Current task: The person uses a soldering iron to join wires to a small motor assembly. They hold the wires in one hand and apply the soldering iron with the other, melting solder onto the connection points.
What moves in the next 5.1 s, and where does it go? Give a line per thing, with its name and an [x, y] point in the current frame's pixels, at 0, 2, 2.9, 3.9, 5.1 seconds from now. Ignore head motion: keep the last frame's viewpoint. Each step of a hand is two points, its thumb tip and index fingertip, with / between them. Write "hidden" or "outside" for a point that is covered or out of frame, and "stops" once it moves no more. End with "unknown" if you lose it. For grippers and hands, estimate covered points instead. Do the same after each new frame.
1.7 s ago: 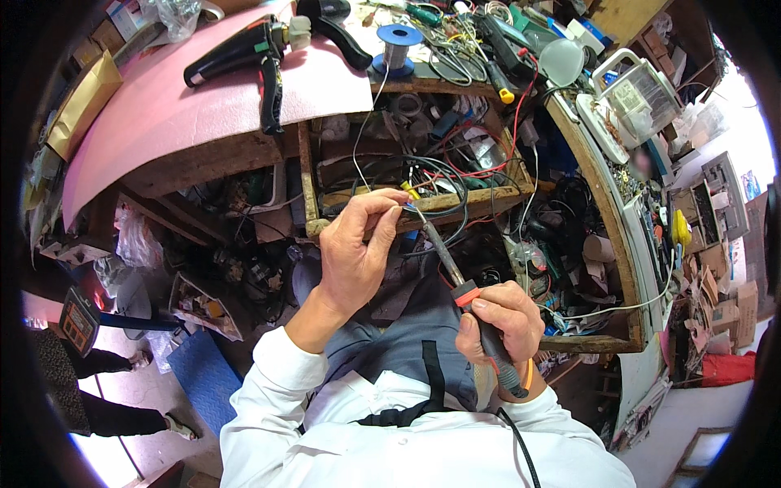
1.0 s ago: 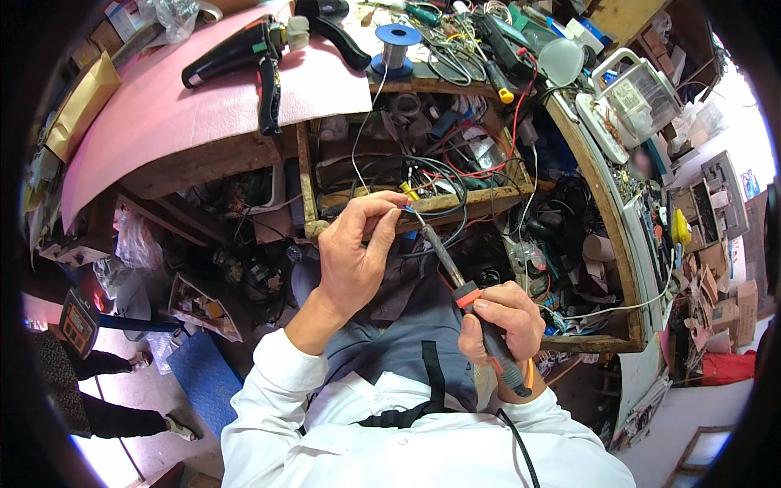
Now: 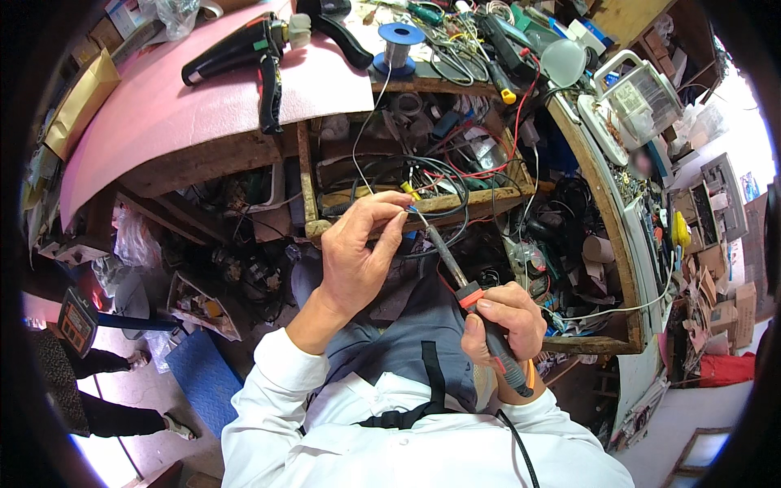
grey and orange soldering iron: [473, 304] [476, 304] hidden [505, 293] [498, 291]
strand of solder wire: [354, 151] [358, 152] [357, 153] [361, 132] [380, 129]
left hand: [400, 217]/[401, 210] [402, 215]/[401, 209] [401, 217]/[399, 212] [400, 184]/[397, 191] [425, 194]/[422, 193]

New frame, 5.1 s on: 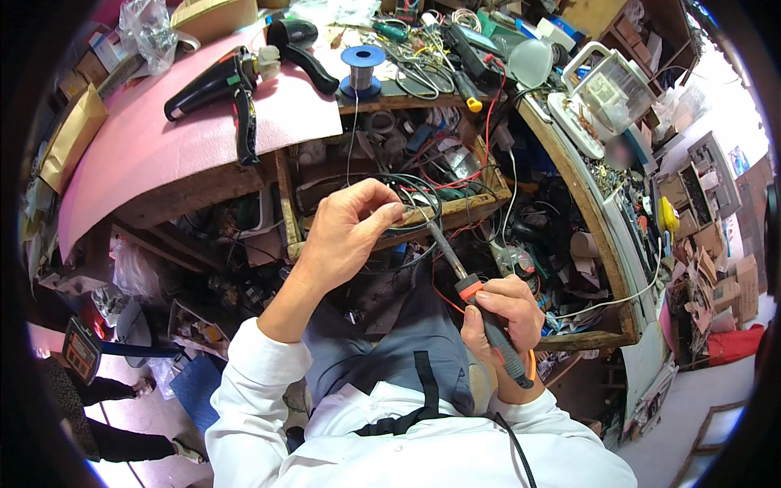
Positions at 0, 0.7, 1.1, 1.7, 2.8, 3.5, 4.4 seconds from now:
right hand: [464, 304]/[484, 294] [465, 306]/[482, 295] [463, 307]/[479, 297] [459, 303]/[473, 294] [460, 304]/[472, 296] [459, 306]/[469, 300] [455, 309]/[463, 301]

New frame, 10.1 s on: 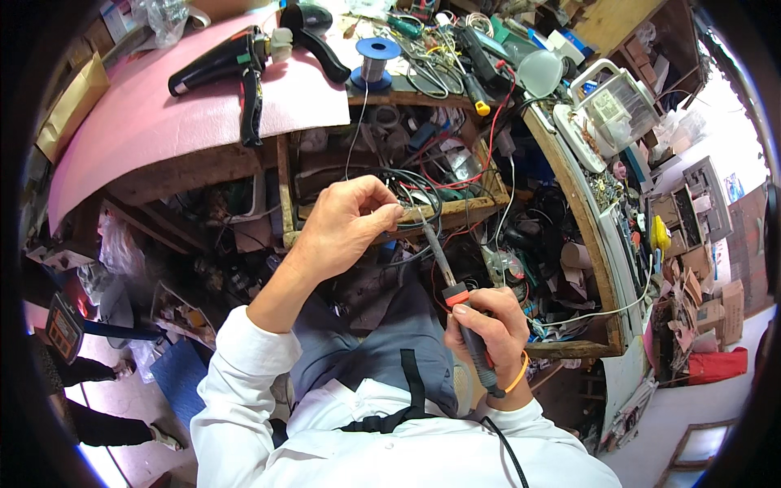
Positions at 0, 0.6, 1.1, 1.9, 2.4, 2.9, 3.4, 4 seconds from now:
grey and orange soldering iron: [459, 303] [495, 276] [514, 273] [514, 273] [514, 266] [518, 274] [507, 277] [514, 268]
opened black hair dryer body with motor and fan: [239, 59] [239, 59] [239, 59] [238, 61] [265, 103] [340, 151] [333, 177] [344, 167]
strand of solder wire: [350, 149] [383, 117] [386, 132] hidden hidden hidden hidden hidden
left hand: [399, 210]/[393, 212] [429, 157]/[424, 152] [432, 196]/[430, 181] [257, 89]/[250, 103] [181, 152]/[214, 144] [275, 184]/[297, 170] [286, 210]/[303, 196] [292, 199]/[309, 188]
right hand: [447, 319]/[456, 306] [487, 286]/[502, 283] [507, 284]/[522, 279] [499, 285]/[522, 279] [502, 278]/[523, 270] [504, 286]/[526, 280] [493, 291]/[515, 282] [497, 284]/[524, 273]

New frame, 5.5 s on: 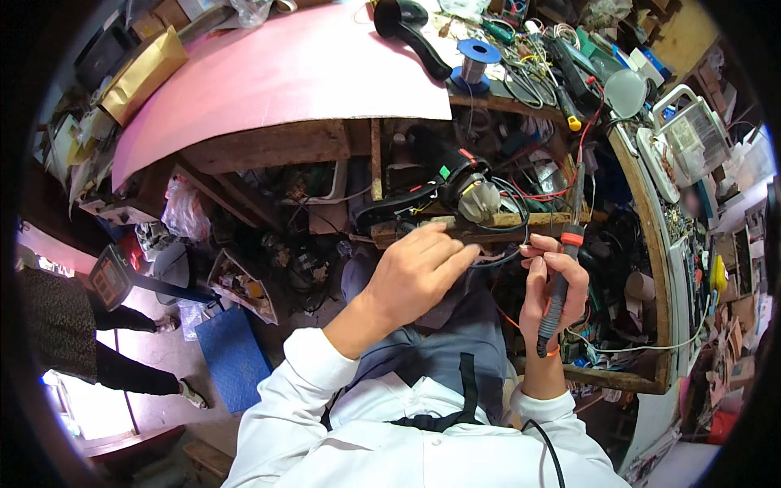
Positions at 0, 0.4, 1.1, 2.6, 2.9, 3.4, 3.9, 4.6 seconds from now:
grey and orange soldering iron: [571, 246] [537, 218] [474, 167] [473, 145] [472, 146] [467, 139] [460, 135] [455, 136]
opened black hair dryer body with motor and fan: [449, 181] [449, 181] [443, 180] [427, 171] [426, 172] [416, 167] [411, 166] [409, 168]
black power cord with blue and brown leads: [494, 254] [440, 256] [433, 248] [413, 242] [410, 243] stops
left hand: [460, 270]/[472, 251] [405, 278]/[414, 272] [366, 199]/[370, 193] [380, 193]/[382, 191] [382, 196]/[380, 191] [380, 210]/[379, 204] [384, 221]/[385, 209] [382, 220]/[386, 204]
right hand: [535, 262]/[549, 252] [499, 233]/[513, 220] [462, 205]/[460, 188] [456, 181]/[457, 161] [452, 182]/[455, 162] [432, 172]/[446, 155] [429, 174]/[438, 155] [426, 175]/[434, 155]

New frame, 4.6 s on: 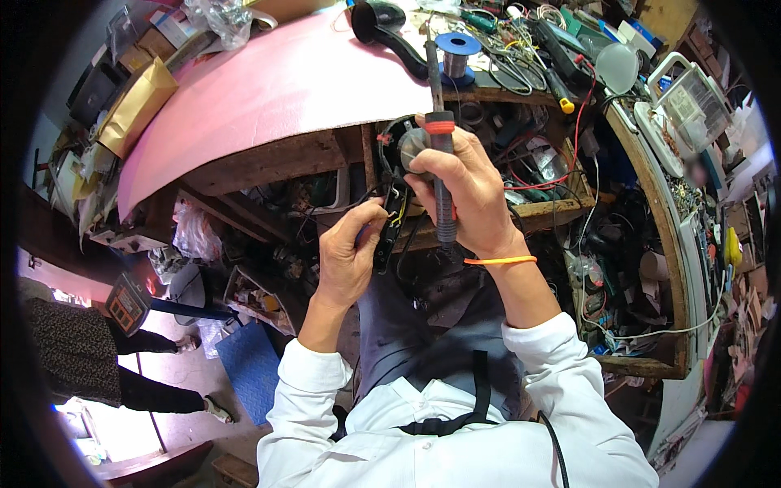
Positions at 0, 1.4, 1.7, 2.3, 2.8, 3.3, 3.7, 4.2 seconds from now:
grey and orange soldering iron: [439, 134] [485, 256] [479, 257] [472, 255] [472, 257] [470, 257] [462, 256] [481, 265]
opened black hair dryer body with motor and fan: [397, 173] [406, 167] [406, 167] [406, 167] [406, 167] [390, 166] [404, 171] [424, 182]
black power cord with blue and brown leads: [408, 242] [444, 219] [444, 219] [445, 218] [450, 214] [453, 215] [451, 215] [406, 248]
left hand: [381, 226]/[382, 210] [380, 225]/[382, 210] [378, 225]/[382, 209] [377, 225]/[383, 206] [376, 224]/[383, 205] [364, 222]/[369, 207] [368, 217]/[372, 206] [367, 232]/[383, 217]
right hand: [416, 177]/[419, 158] [491, 270]/[495, 245] [482, 268]/[489, 247] [477, 269]/[481, 248] [478, 272]/[484, 248] [477, 272]/[483, 248] [468, 270]/[473, 248] [490, 280]/[496, 256]

